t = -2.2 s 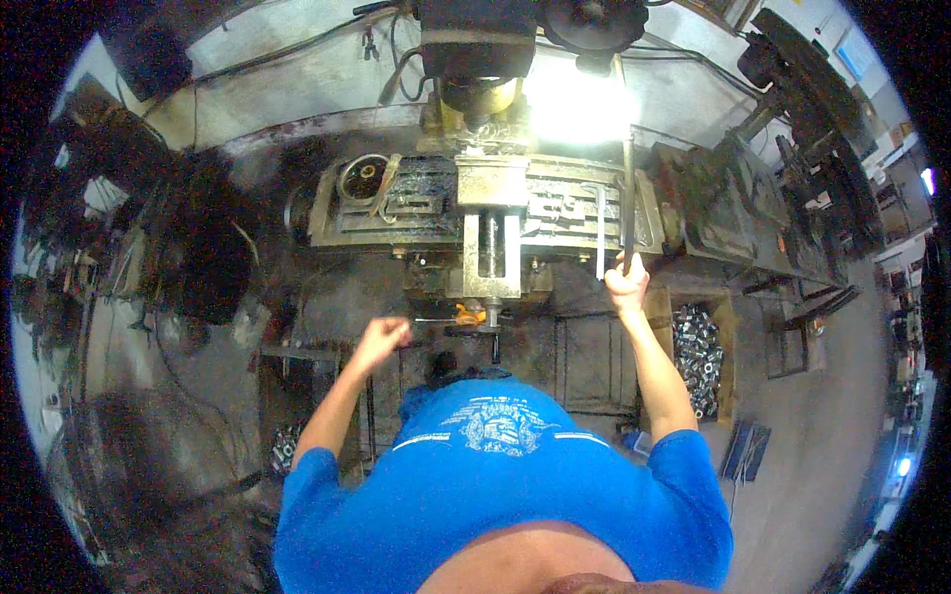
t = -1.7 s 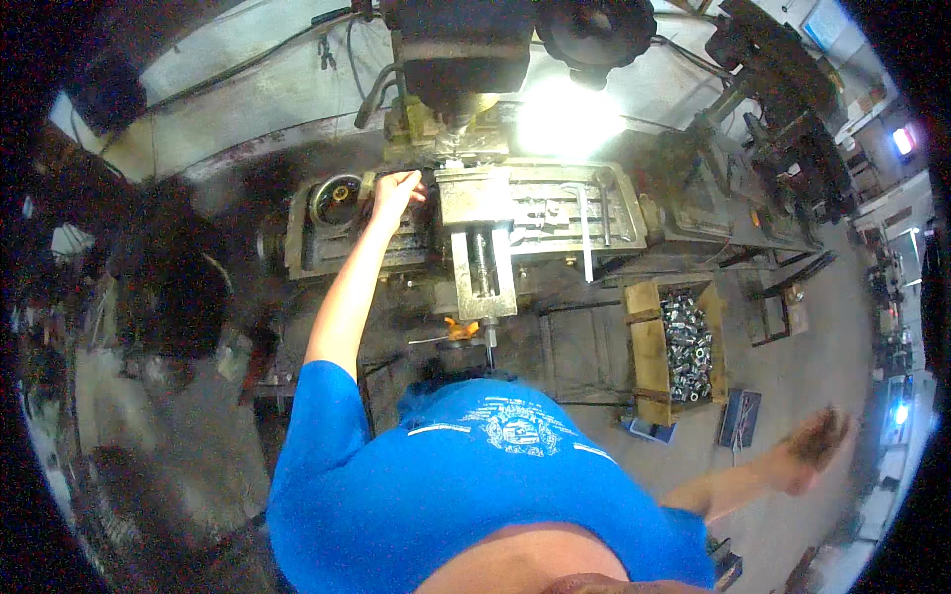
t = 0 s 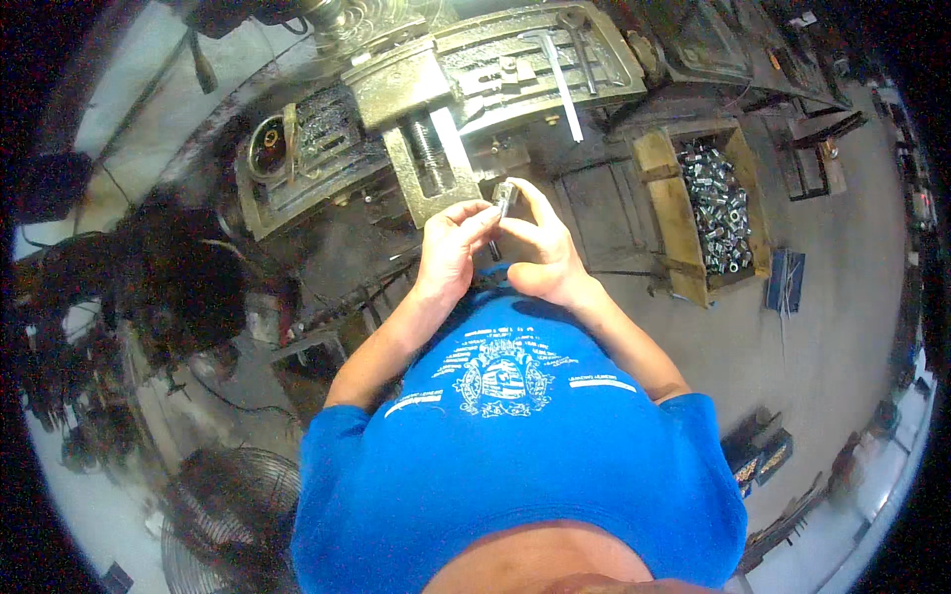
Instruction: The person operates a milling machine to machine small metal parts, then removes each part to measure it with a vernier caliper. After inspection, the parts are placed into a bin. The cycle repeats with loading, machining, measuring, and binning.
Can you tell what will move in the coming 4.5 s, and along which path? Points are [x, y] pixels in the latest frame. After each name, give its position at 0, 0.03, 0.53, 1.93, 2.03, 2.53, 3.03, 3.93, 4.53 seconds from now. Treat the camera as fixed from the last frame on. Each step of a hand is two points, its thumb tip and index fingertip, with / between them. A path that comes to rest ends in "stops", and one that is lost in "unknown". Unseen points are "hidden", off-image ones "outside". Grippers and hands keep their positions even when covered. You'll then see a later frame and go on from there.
small shiny metal part: [505, 198] [510, 199] [554, 216] hidden hidden hidden hidden hidden hidden
small shiny metal part: hidden hidden hidden hidden hidden [334, 390] [337, 292] [315, 99] [359, 62]
left hand: [493, 212]/[496, 208] [499, 213]/[501, 209] [540, 226]/[540, 225] [375, 381]/[372, 379] [374, 376]/[371, 375] [347, 384]/[341, 384] [356, 267]/[359, 256] [332, 98]/[334, 93] [363, 68]/[366, 65]
right hand: [520, 268]/[499, 219] [525, 269]/[503, 221] [575, 270]/[554, 231] [615, 211]/[598, 193] [614, 214]/[595, 196] [623, 231]/[606, 212] [435, 298]/[368, 269] [566, 249]/[558, 212] [594, 284]/[594, 249]

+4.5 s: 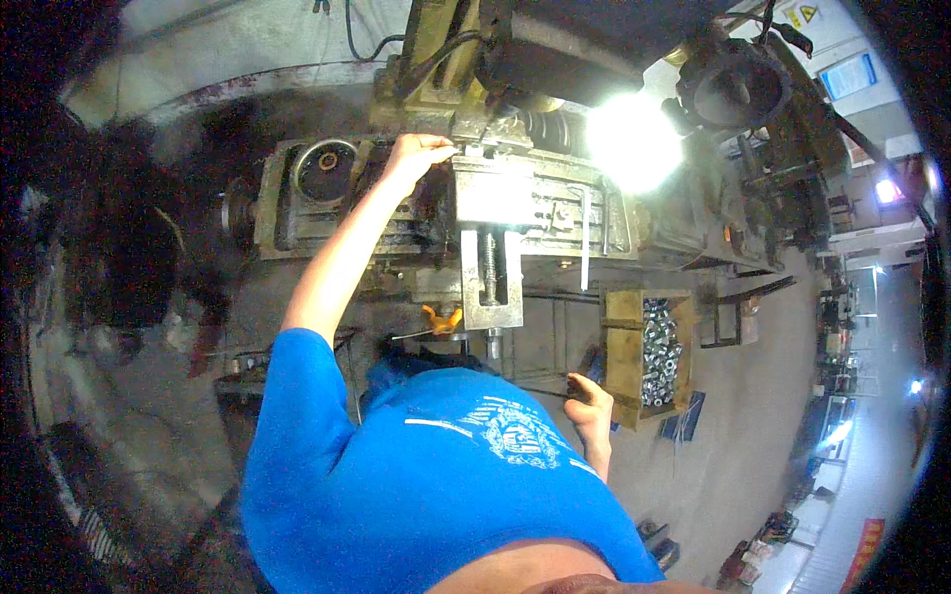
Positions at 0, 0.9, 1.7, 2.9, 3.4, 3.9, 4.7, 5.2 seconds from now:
long black-handled feed lever: [862, 143] [862, 143] [862, 143] [862, 143] hidden hidden [715, 227] [697, 243]
wooden-handled oil brush: [360, 168] [359, 161] [433, 155] [351, 177] stops
left hand: [451, 151]/[451, 147] [376, 172]/[366, 162] [416, 171]/[419, 164] [395, 194]/[400, 166] [437, 177]/[448, 144] [437, 176]/[452, 145] [441, 172]/[453, 145] [367, 299]/[371, 271]
right hand: [571, 403]/[575, 376] [574, 405]/[577, 382] [577, 403]/[576, 379] [684, 361]/[688, 329] unknown

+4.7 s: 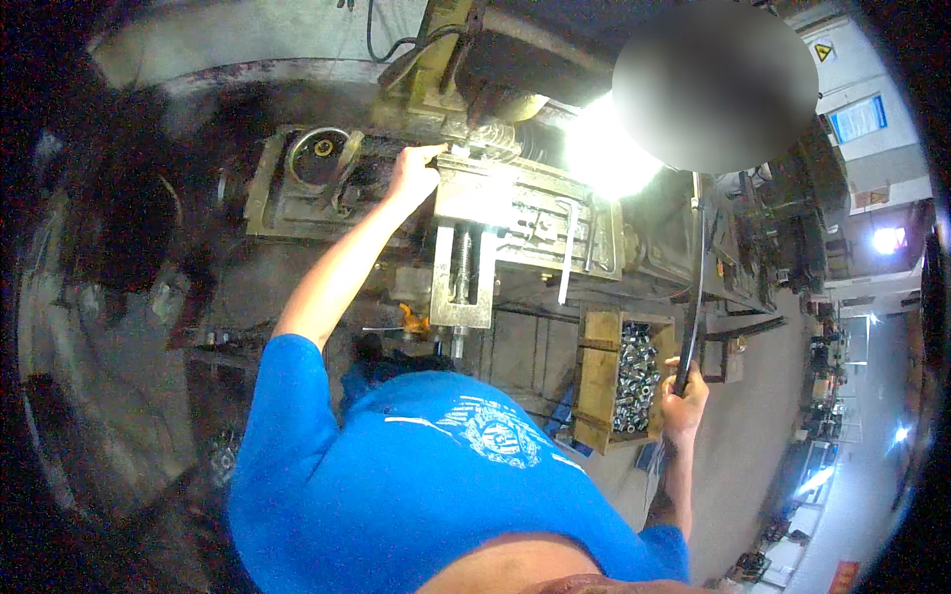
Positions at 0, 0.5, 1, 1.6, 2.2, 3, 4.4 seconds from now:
long black-handled feed lever: [698, 245] [679, 261] [666, 263] [661, 238] [650, 227] [674, 238] hidden
small shiny metal part: [459, 151] [455, 150] [455, 150] [455, 150] [455, 150] [455, 150] [496, 314]
left hand: [429, 170]/[444, 145] [340, 286]/[349, 260] [342, 392]/[346, 379] [319, 402]/[324, 393] [311, 380]/[314, 368] [388, 175]/[391, 175] [483, 315]/[487, 314]
right hand: [669, 385]/[669, 363] [650, 379]/[651, 356] [638, 373]/[642, 344] [630, 363]/[637, 333] [617, 349]/[626, 325] [672, 369]/[676, 345] [493, 382]/[494, 338]

